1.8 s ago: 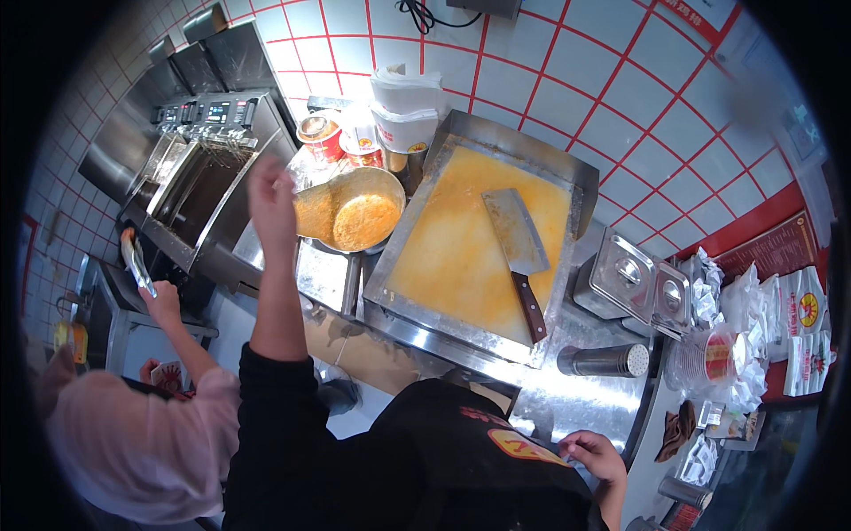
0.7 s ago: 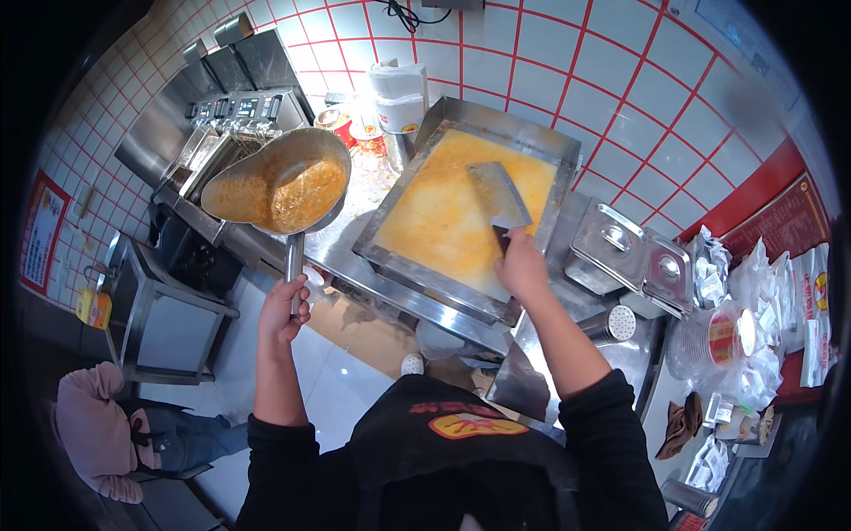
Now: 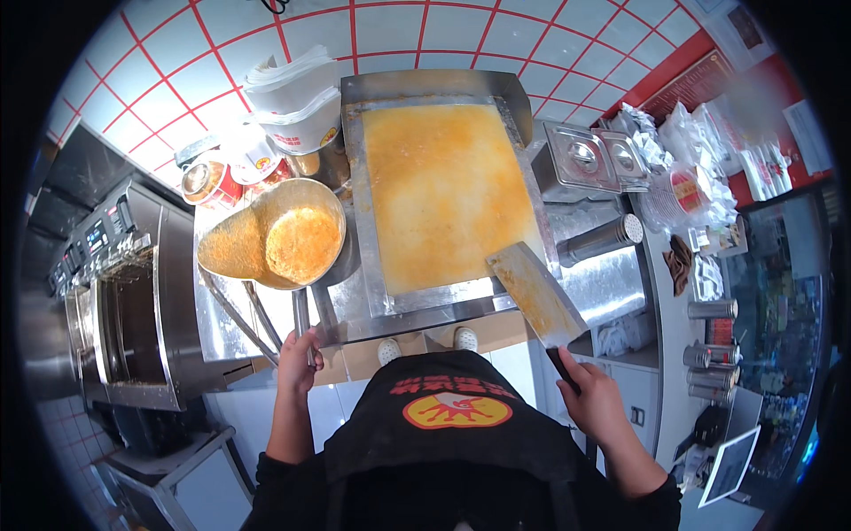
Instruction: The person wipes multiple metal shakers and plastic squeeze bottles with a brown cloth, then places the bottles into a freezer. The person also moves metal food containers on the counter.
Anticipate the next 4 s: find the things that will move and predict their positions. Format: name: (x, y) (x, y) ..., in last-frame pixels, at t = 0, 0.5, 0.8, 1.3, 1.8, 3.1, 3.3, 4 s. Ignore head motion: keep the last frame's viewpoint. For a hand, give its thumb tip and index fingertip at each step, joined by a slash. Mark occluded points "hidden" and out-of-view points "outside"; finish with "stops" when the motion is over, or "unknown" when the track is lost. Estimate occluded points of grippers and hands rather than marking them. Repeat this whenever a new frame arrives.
large metal scoop with handle: (285, 236) (286, 239) (289, 235) (289, 234) (290, 236) (255, 244) (230, 262) (254, 250)
cleaver with wooden handle: (540, 300) (476, 140) (473, 133) (485, 239) (434, 143) (362, 263) (362, 268) (462, 187)
left hand: (311, 330)/(309, 335) (316, 330)/(317, 335) (322, 323)/(321, 329) (327, 319)/(326, 324) (328, 320)/(327, 327) (321, 345)/(316, 348) (308, 353)/(303, 357) (319, 336)/(318, 344)
right hand: (563, 387)/(564, 351) (491, 183)/(490, 165) (495, 179)/(494, 153) (517, 313)/(510, 275) (458, 194)/(457, 167) (468, 249)/(437, 263) (466, 248)/(444, 269) (513, 248)/(500, 209)

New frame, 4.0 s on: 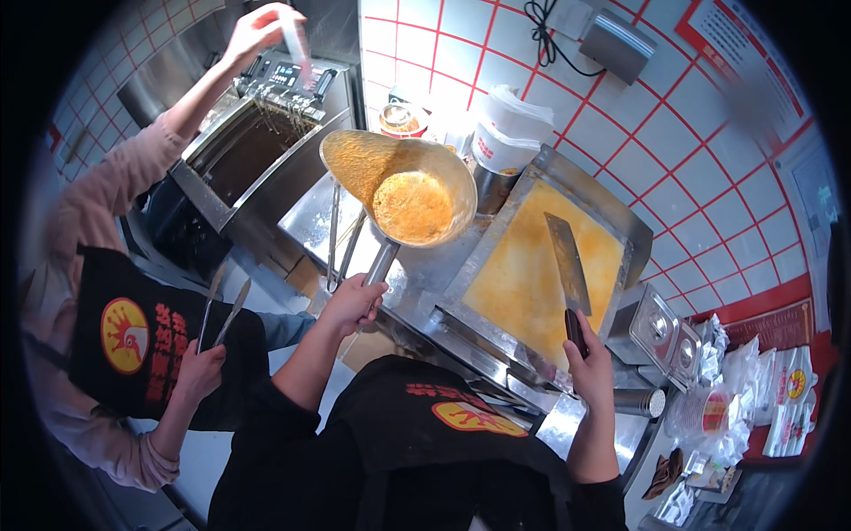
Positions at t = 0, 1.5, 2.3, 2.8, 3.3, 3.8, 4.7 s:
large metal scoop with handle: (406, 190) (580, 251) stops
cleaver with wooden handle: (569, 272) (599, 287) (581, 280) (585, 287) stops
long metal tongs: (342, 239) (342, 239) (342, 239) (379, 199) (478, 173) (542, 179) (681, 444)
left hand: (386, 286)/(378, 291) (497, 280)/(487, 301) (533, 269)/(552, 257) (515, 343)/(540, 352) (499, 304)/(523, 285) (449, 288)/(462, 218) (395, 368)/(399, 374)
right hand: (568, 343)/(580, 309) (626, 357)/(622, 328) (633, 333)/(644, 309) (643, 377)/(656, 352) (499, 241)/(503, 227) (481, 199)/(486, 186) (663, 463)/(668, 456)

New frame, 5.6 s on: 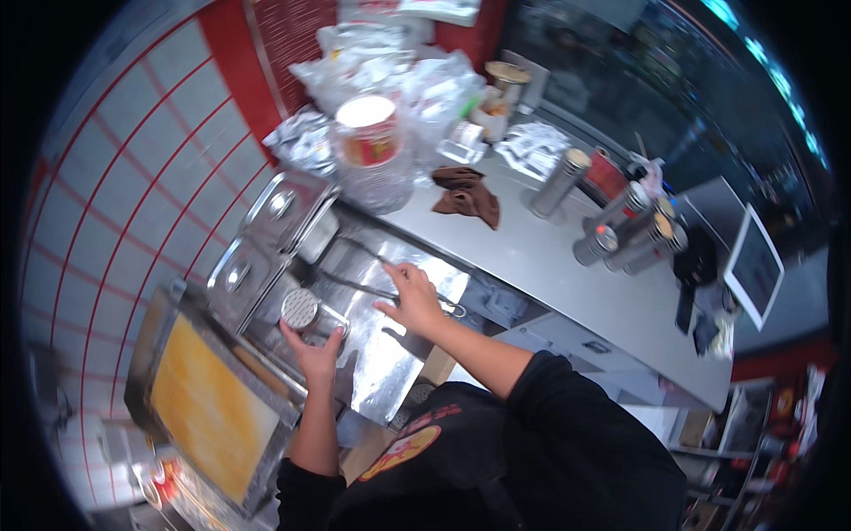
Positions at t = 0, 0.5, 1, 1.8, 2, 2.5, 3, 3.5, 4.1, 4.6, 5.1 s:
perforated metal shaker: (307, 315) (463, 243) (574, 210) (570, 216) stops
lidded steel food container: (242, 281) (242, 281) (242, 281) (246, 281) (247, 286) (233, 294) (235, 242) (535, 261) (663, 298) (679, 286) (683, 313)
lidded steel food container with spoon: (290, 212) (290, 212) (290, 212) (290, 212) (289, 211) (276, 202) (322, 107) (674, 295) (687, 298) (687, 283) (684, 286)
left hand: (339, 330)/(284, 318) (465, 276)/(438, 234) (578, 238)/(548, 200) (245, 309)/(249, 307) (257, 318)/(254, 316) (244, 336)/(238, 332) (217, 305)/(215, 294) (419, 289)/(429, 277) (607, 308)/(598, 290) (613, 283)/(608, 279) (574, 346)/(568, 365)
right hand: (381, 306)/(390, 266) (553, 309)/(563, 290) (584, 310)/(583, 293) (395, 269)/(393, 278) (321, 227)/(327, 235) (296, 196)/(303, 189) (362, 101)/(370, 97) (684, 294)/(672, 279) (693, 302)/(689, 304) (703, 321)/(691, 317) (565, 458)/(566, 457)

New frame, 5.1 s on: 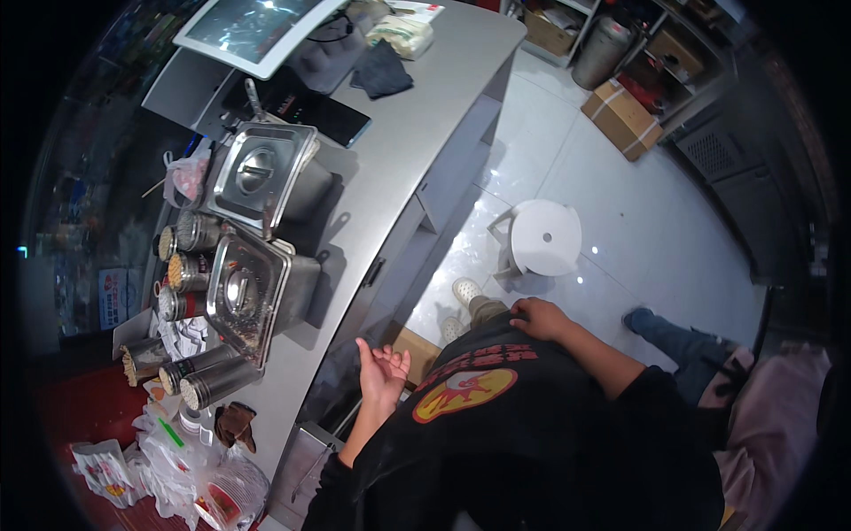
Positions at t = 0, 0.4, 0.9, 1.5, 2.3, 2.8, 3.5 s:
left hand: (357, 338)/(376, 355) (431, 315)/(417, 296) (602, 279)/(601, 286) (688, 191)/(672, 186) (753, 165)/(748, 158) (734, 120)/(732, 123) (799, 212)/(799, 214)
right hand: (512, 323)/(515, 313) (551, 337)/(551, 326) (669, 331)/(670, 324) (710, 314)/(709, 311) (745, 254)/(742, 257) (778, 210)/(775, 209) (782, 269)/(780, 275)

